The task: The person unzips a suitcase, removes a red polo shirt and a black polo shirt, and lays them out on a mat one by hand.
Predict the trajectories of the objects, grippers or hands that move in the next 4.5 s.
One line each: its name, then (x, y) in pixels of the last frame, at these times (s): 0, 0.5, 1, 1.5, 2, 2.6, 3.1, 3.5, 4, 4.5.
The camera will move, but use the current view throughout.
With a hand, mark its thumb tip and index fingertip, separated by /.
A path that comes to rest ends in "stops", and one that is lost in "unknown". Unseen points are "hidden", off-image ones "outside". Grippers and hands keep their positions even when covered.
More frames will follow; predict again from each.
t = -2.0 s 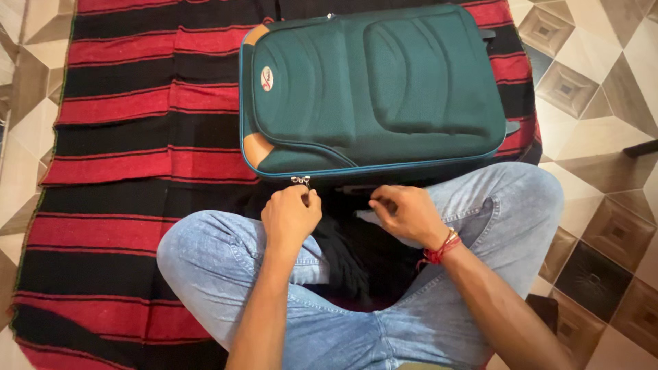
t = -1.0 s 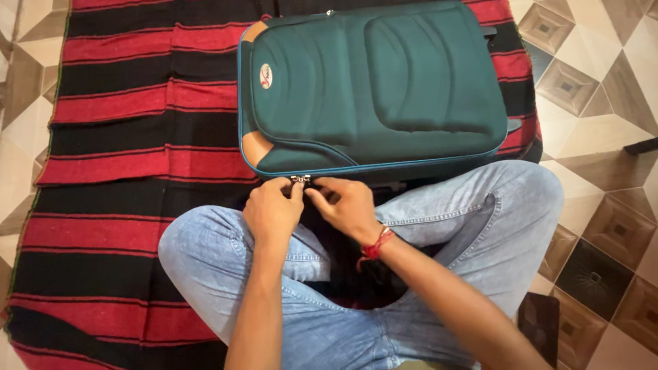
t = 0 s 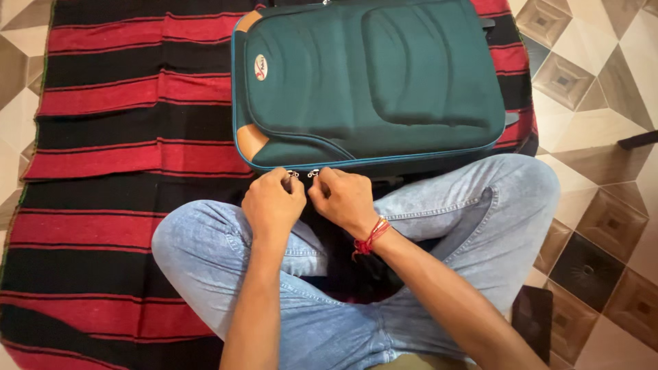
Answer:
teal suitcase: (368, 85) (370, 84) (363, 85) (364, 85) (356, 89) (353, 81) stops
left hand: (293, 177)/(287, 186) (320, 170)/(307, 176) (320, 171)/(317, 168) (312, 173)/(319, 164) (306, 184)/(309, 167) (316, 167)/(311, 163) stops
right hand: (313, 180)/(325, 187) (332, 179)/(345, 186) (342, 181)/(358, 187) (346, 173)/(359, 177) (350, 182)/(360, 184) (380, 168)/(395, 173) (397, 165)/(412, 169) (399, 164)/(413, 169) (434, 156)/(448, 162) (464, 149)/(476, 156)

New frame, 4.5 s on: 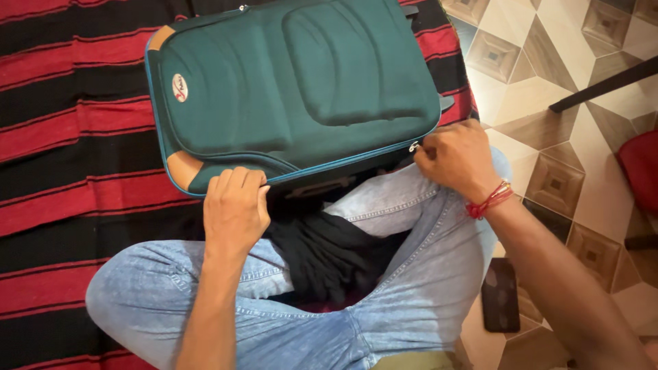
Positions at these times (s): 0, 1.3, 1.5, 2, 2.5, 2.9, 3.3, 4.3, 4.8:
teal suitcase: (293, 97) (306, 93) (303, 92) (311, 100) stops
left hand: (268, 189)/(263, 183) (336, 170)/(324, 167) (370, 160)/(361, 156) (418, 147)/(426, 100) (441, 130)/(417, 98) (415, 49)/(395, 1) (411, 57)/(388, 19) (411, 56)/(386, 21) (407, 60)/(384, 24)
right hand: (418, 149)/(431, 154) (442, 85)/(455, 93) (437, 75)/(448, 80) (436, 51)/(447, 57) (419, 20)/(428, 24) (417, 2)/(427, 8) outside (415, 0)/outside outside

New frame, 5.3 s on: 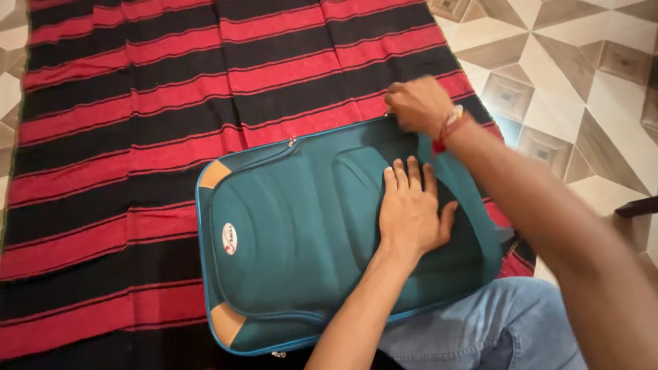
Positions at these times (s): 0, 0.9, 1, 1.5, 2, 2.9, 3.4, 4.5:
teal suitcase: (347, 232) (341, 259) (336, 268) (331, 276) (319, 283) (309, 286) (309, 284) (328, 253)
left hand: (453, 204)/(425, 164) (331, 355)/(341, 319) (311, 363)/(318, 333) outside outside outside (180, 345)/(168, 356) (177, 186)/(170, 193)
right hand: (392, 113)/(393, 107) (354, 287)/(363, 249) (344, 314)/(353, 273) (333, 343)/(340, 305) (313, 359)/(314, 323) (287, 368)/(279, 339) (285, 369)/(280, 340) (285, 362)/(283, 331)

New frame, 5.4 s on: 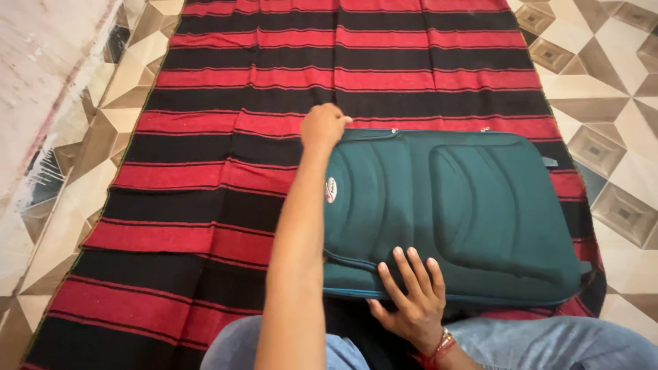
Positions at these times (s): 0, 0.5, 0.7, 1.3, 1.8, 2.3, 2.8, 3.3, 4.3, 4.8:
teal suitcase: (432, 218) (439, 218) (443, 218) (440, 221) (452, 230) (434, 197) (428, 193) (420, 194) (422, 200) (435, 211)
left hand: (351, 116)/(343, 118) (365, 186)/(345, 156) (378, 233)/(354, 190) (385, 303)/(385, 268) (414, 321)/(408, 309) (400, 305)/(405, 296) (406, 301)/(405, 294) (406, 304)/(400, 290) (402, 307)/(389, 307) (400, 283)/(382, 294)
right hand: (372, 292)/(382, 264) (375, 302)/(387, 269) (387, 309)/(391, 274) (464, 305)/(468, 307) (501, 279)/(513, 288) unknown

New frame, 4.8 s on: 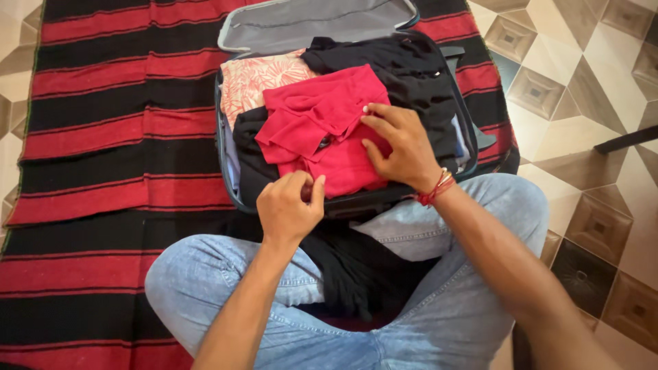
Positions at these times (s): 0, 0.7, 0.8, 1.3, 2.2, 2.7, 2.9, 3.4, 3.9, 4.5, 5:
red polo shirt: (327, 132) (323, 135) (321, 136) (344, 130) (346, 128) (346, 152) (348, 153) (343, 152) stops
left hand: (323, 178)/(309, 191) (338, 177)/(293, 166) (329, 169)/(282, 161) (332, 168)/(280, 141) (322, 202)/(339, 154) (322, 222)/(324, 189) (337, 202)/(321, 176) (334, 196)/(321, 175) (336, 196)/(321, 175) (341, 174)/(325, 145) (336, 175)/(329, 154)
right hand: (365, 143)/(364, 114) (357, 146)/(355, 131) (360, 150)/(354, 123) (348, 71)/(353, 73) (418, 144)/(413, 137) (410, 171)/(408, 166) (427, 150)/(440, 137) (394, 166)/(425, 135) (394, 165)/(417, 139) (399, 156)/(445, 120) (419, 148)/(427, 137)

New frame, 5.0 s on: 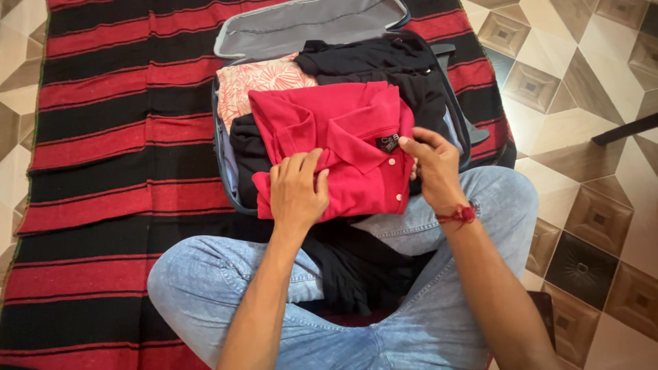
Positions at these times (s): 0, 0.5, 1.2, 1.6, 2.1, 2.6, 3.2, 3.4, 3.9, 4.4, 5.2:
red polo shirt: (331, 149) (325, 146) (320, 153) (331, 185) (343, 207) (343, 199) (350, 197) (349, 198) (343, 204) (340, 221) (348, 184)
left hand: (326, 173)/(318, 152) (339, 190)/(316, 162) (335, 201)/(328, 170) (322, 180)/(321, 156) (323, 134)/(308, 110) (296, 136)/(287, 133) (294, 144)/(275, 142) (287, 131)/(269, 137) (309, 153)/(309, 155) (306, 162)/(317, 150) (257, 136)/(243, 128)
right hand: (407, 144)/(415, 132) (343, 201)/(335, 181) (349, 220)/(351, 163) (366, 232)/(353, 201) (366, 175)/(368, 159) (400, 139)/(387, 146) (417, 134)/(420, 134) (408, 133)/(419, 132) (367, 161)/(364, 151) (357, 161)/(350, 124) (437, 117)/(449, 92)

